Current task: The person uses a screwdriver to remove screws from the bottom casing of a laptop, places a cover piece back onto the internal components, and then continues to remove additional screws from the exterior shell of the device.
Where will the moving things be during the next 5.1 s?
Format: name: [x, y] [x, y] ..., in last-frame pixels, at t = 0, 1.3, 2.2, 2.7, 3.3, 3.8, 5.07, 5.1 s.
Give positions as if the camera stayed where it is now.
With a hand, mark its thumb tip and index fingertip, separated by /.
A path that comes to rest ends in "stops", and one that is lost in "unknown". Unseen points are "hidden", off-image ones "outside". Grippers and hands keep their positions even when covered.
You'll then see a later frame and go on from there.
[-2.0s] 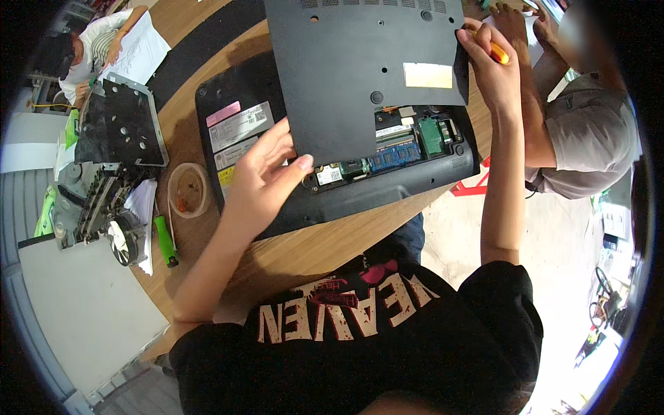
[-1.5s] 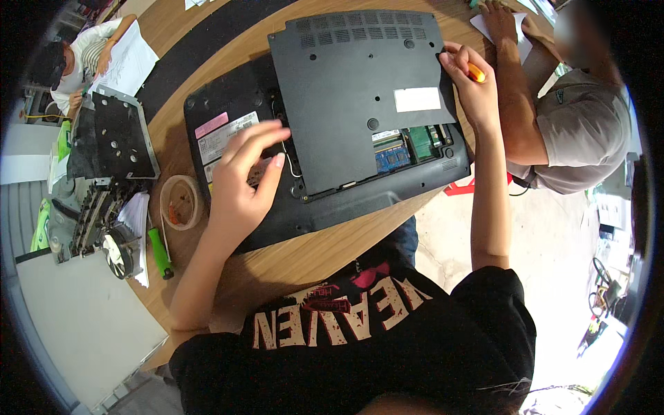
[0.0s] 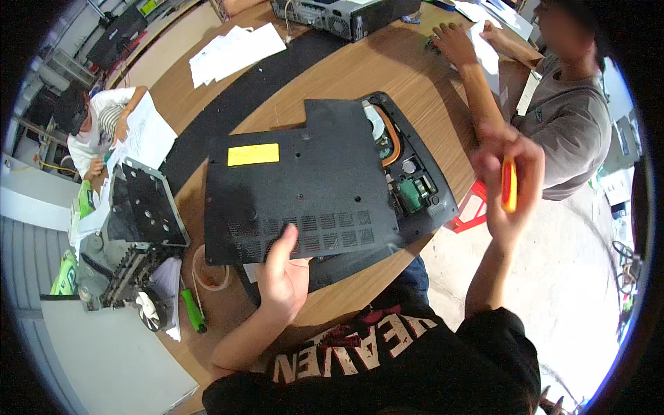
black laptop cover panel with yellow sticker: [301, 189] [352, 183] [357, 183] [356, 181] [358, 180] [355, 181] [348, 188] [348, 188]
yellow and red screwdriver: [509, 185] [446, 175] [448, 176] [445, 174] [440, 165] [439, 171] [243, 227] [238, 229]
left hand: [284, 228]/[284, 199] [330, 271]/[333, 249] [328, 266]/[333, 243] [325, 265]/[334, 241] [330, 262]/[338, 237] [328, 258]/[336, 233] [243, 238]/[269, 236] [235, 239]/[261, 236]
right hand: [497, 155]/[497, 143] [429, 174]/[421, 148] [430, 178]/[421, 155] [430, 176]/[421, 151] [427, 171]/[417, 148] [427, 175]/[413, 147] [361, 157]/[349, 103] [359, 163]/[348, 114]

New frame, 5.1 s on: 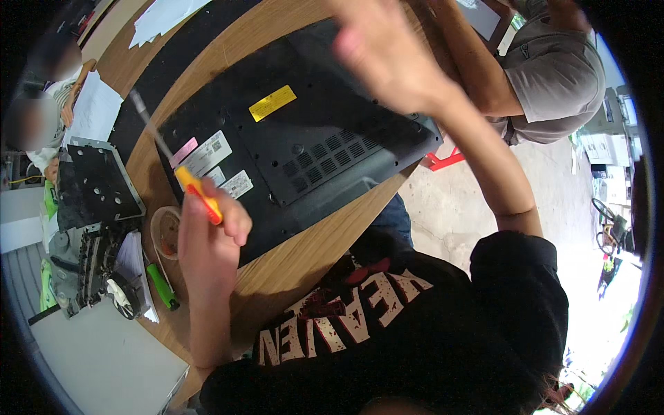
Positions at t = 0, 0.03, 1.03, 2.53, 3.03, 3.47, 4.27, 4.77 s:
yellow and red screwdriver: [185, 176] [180, 180] [194, 257] [222, 270] [248, 244] [292, 210] [316, 146] [273, 131]
left hand: [186, 191]/[217, 183] [178, 195]/[209, 185] [223, 249]/[223, 236] [256, 255]/[242, 245] [262, 247]/[252, 235] [271, 274]/[259, 250] [161, 221]/[159, 217] [181, 190]/[183, 192]
right hand: [326, 73]/[309, 13] [323, 82]/[308, 26] [157, 143]/[129, 91] [226, 187]/[207, 141] [327, 104]/[315, 48] [293, 240]/[278, 228] [278, 149]/[277, 136] [245, 145]/[248, 138]

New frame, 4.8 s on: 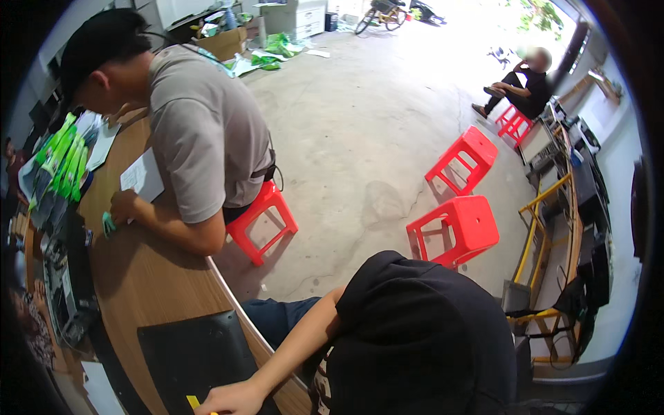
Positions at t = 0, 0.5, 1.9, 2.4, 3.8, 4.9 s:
yellow and red screwdriver: [213, 413] [205, 388] [199, 381] [196, 376] [194, 368] [149, 358]
small black screw: hidden hidden outside outside outside [197, 399]
right hand: outside [207, 406]/[198, 399] [192, 385]/[178, 371] [191, 381]/[177, 368] [191, 386]/[159, 335] [149, 373]/[115, 332]

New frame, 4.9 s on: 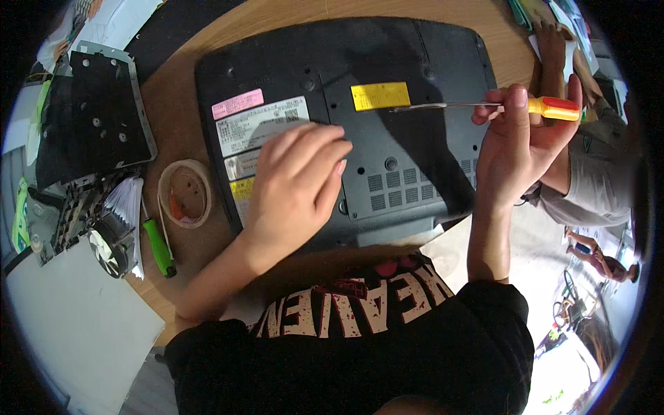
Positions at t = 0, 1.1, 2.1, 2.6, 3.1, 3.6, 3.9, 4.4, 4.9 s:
yellow and red screwdriver: [524, 105] [431, 72] [393, 85] [325, 51] [340, 38] [339, 47] [339, 62] [349, 58] [348, 53]
small black screw: [394, 109] [330, 103] [326, 104] hidden hidden hidden hidden hidden hidden
left hand: [337, 167]/[346, 149] [333, 170]/[345, 156] [324, 150]/[331, 136] [325, 95]/[330, 81] [329, 99]/[327, 79] [335, 94]/[335, 77] [327, 89]/[326, 77] [335, 86]/[340, 67] [338, 86]/[345, 69]
right hand: [516, 94]/[563, 76] [396, 70]/[499, 0] [346, 102]/[369, 32] [373, 53]/outside [387, 68]/[407, 19] [379, 66]/[421, 28] [391, 59]/[416, 25] [367, 53]/[417, 18] [391, 27]/outside

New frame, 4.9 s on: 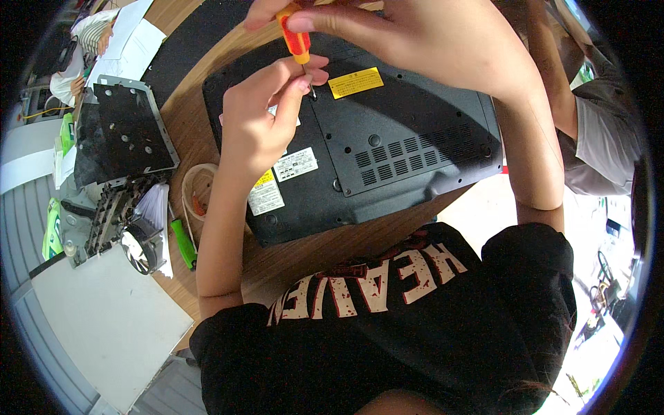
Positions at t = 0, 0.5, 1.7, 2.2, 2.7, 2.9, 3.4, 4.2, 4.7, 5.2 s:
yellow and red screwdriver: [300, 52] [295, 59] [425, 0] [450, 13] [433, 51] [424, 69] [346, 73] [352, 86] [352, 87] [350, 102]
small black screw: hidden hidden [347, 77] [423, 65] [386, 112] [370, 132] [291, 130] stops
left hand: [311, 81]/[316, 66] [310, 81]/[309, 62] [284, 98]/[306, 87] [287, 104]/[309, 96] [288, 108]/[306, 94] [287, 97]/[301, 87] [284, 93]/[291, 84] stops
right hand: [300, 24]/[286, 9] [292, 31]/[305, 7] outside outside unknown

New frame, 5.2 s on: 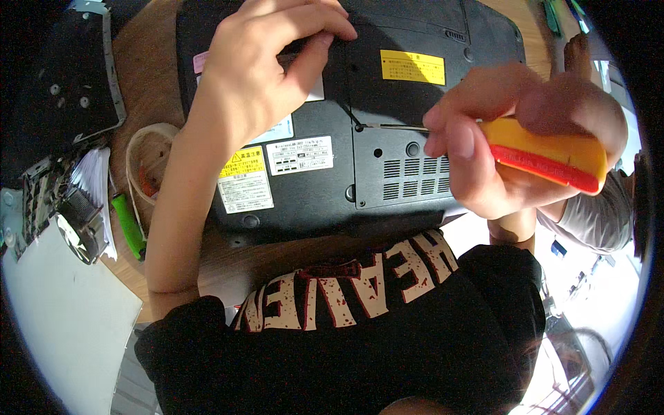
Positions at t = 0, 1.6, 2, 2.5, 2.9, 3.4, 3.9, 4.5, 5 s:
yellow and red screwdriver: [493, 143] [492, 143] [493, 148] [493, 144] [467, 122] [451, 123] [443, 134] [462, 145] [474, 138]
small black screw: [359, 127] [369, 137] [368, 139] [366, 138] [362, 134] hidden hidden hidden hidden
left hand: [320, 42]/[340, 30] [351, 113]/[349, 97] [345, 100]/[348, 91] [344, 99]/[347, 88] [344, 103]/[353, 87] [388, 144]/[393, 133] [396, 139]/[395, 121] [403, 149]/[406, 128] [425, 155]/[428, 130]
right hand: [447, 122]/[519, 81] [432, 125]/[514, 70] [435, 129]/[510, 85] [439, 123]/[511, 83] [418, 158]/[466, 85] [513, 168]/[520, 89] [498, 194]/[533, 159] [438, 218]/[502, 149] [476, 202]/[513, 148]

